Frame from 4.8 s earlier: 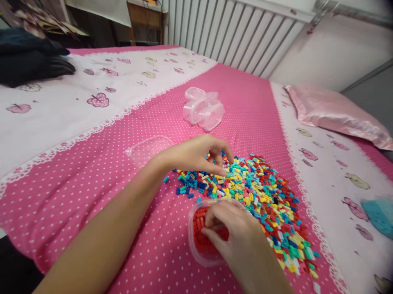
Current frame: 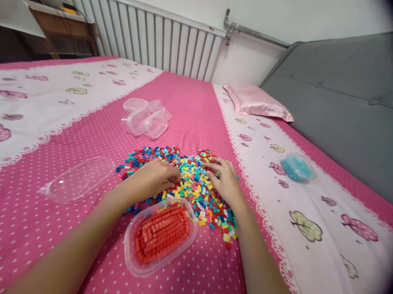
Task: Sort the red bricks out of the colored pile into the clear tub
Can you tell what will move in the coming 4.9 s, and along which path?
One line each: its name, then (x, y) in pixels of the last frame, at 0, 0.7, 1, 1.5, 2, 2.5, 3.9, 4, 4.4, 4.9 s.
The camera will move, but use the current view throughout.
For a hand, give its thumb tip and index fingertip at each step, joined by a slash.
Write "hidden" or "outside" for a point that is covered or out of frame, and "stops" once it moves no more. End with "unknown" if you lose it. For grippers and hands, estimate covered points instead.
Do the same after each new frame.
small red brick: hidden (169, 203) (163, 224) (158, 238) (159, 240) (157, 242) hidden hidden hidden hidden
right hand: (209, 170)/(204, 164) (173, 201)/(166, 201) (167, 227)/(153, 223) (168, 235)/(156, 238) (168, 241)/(164, 244) (166, 241)/(161, 243) (230, 169)/(228, 167) (230, 172)/(226, 168) (240, 178)/(234, 176) (246, 182)/(238, 179)

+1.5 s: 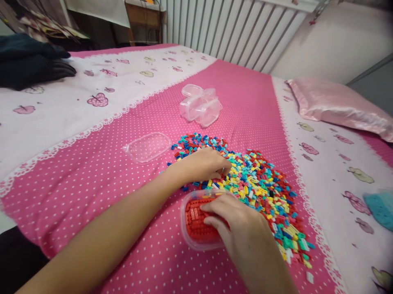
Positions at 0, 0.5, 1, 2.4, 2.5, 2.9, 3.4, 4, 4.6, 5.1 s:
small red brick: hidden hidden hidden hidden hidden hidden hidden (303, 210) (214, 207) (206, 210)
left hand: (220, 176)/(223, 179) (219, 176)/(222, 178) (219, 176)/(223, 177) (222, 174)/(223, 175) (223, 172)/(223, 174) (228, 172)/(225, 174) (228, 172)/(225, 174) (226, 172)/(225, 176) (222, 176)/(223, 178) (224, 179)/(223, 179)
right hand: (212, 216)/(202, 214) (210, 221)/(209, 222) (207, 220)/(206, 220) (296, 176)/(290, 172) (294, 178)/(286, 173) (301, 190)/(292, 185) (307, 196)/(295, 190) (302, 212)/(297, 209) (222, 205)/(207, 206) (212, 213)/(202, 210)

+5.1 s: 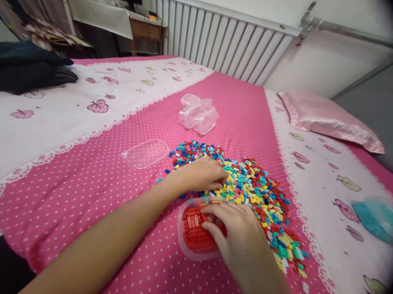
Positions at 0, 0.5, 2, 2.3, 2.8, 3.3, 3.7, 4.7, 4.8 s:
left hand: (221, 187)/(220, 187) (221, 186)/(219, 187) (221, 185)/(219, 186) (221, 184)/(219, 185) (218, 166)/(216, 165) (221, 178)/(220, 179) (219, 183)/(220, 183) (221, 172)/(222, 174) (227, 175)/(229, 176)
right hand: (209, 221)/(200, 218) (204, 226)/(203, 224) (206, 228)/(203, 225) (204, 227)/(203, 224) (299, 188)/(296, 190) (288, 189)/(280, 188) (284, 189)/(276, 188) (256, 187)/(248, 186) (247, 187)/(240, 184)

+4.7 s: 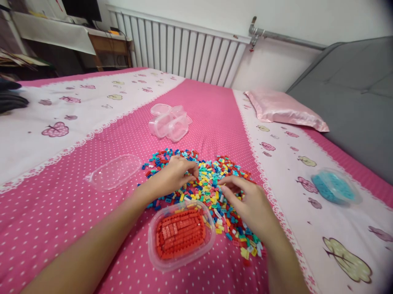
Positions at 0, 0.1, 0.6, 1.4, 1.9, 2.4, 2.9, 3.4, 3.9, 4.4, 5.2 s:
small red brick: hidden hidden (208, 185) (183, 225) (181, 229) (180, 231) (179, 233) (178, 234) hidden hidden hidden
left hand: (194, 178)/(195, 180) (198, 180)/(200, 181) (208, 184)/(205, 186) (200, 162)/(197, 175) (200, 168)/(198, 179) (199, 169)/(199, 177) (199, 169)/(198, 177) (198, 168)/(196, 175) (182, 171)/(186, 172) (185, 176)/(186, 177) (190, 176)/(189, 177)
right hand: (223, 186)/(218, 187) (216, 188)/(209, 187) (211, 190)/(206, 182) (191, 227)/(176, 219) (189, 231)/(181, 232) (188, 235)/(180, 234) (187, 237)/(180, 235) (186, 239)/(180, 236) (246, 181)/(248, 181) (258, 178)/(254, 175) (252, 191)/(251, 186)

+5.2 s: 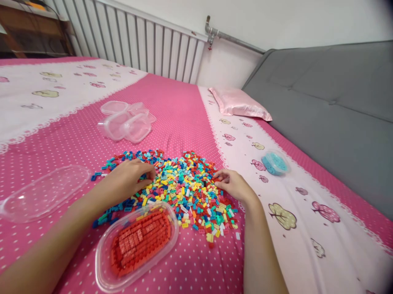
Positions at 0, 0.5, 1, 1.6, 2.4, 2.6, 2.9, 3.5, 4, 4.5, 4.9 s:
small red brick: hidden hidden hidden hidden (162, 193) (161, 192) (158, 190) (153, 203) (155, 200) (155, 204) (156, 201)
left hand: (152, 181)/(152, 182) (151, 180)/(152, 181) (151, 180)/(151, 181) (151, 181)/(151, 183) (160, 199)/(160, 193) (161, 201)/(161, 193) (157, 193)/(157, 189) (152, 206)/(155, 204) (152, 204)/(158, 197) (153, 205)/(157, 199) (155, 207)/(162, 196)
right hand: (215, 183)/(214, 179) (220, 179)/(217, 174) (219, 186)/(214, 182) (217, 177)/(212, 181) (162, 189)/(164, 194) (163, 187)/(166, 192) (165, 186)/(162, 189) (157, 200)/(157, 187) (154, 206)/(156, 207) (150, 210)/(153, 206) (152, 209)/(158, 200)

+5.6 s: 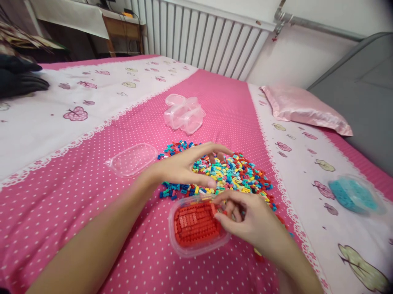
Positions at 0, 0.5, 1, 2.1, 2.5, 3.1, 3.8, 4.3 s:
small red brick: (214, 210) (200, 219) (198, 218) (200, 219) (200, 219) (199, 219) (199, 220) hidden
left hand: (222, 190)/(236, 156) (219, 169)/(224, 159) (221, 175)/(223, 167) (216, 179)/(223, 169) (216, 178)/(222, 170) (214, 178)/(221, 171) stops
right hand: (216, 214)/(211, 208) (208, 222)/(202, 220) (208, 220)/(200, 219) (210, 220)/(204, 220) (210, 221)/(203, 222) (209, 221)/(201, 218) (209, 221)/(201, 222) (206, 224)/(199, 236)

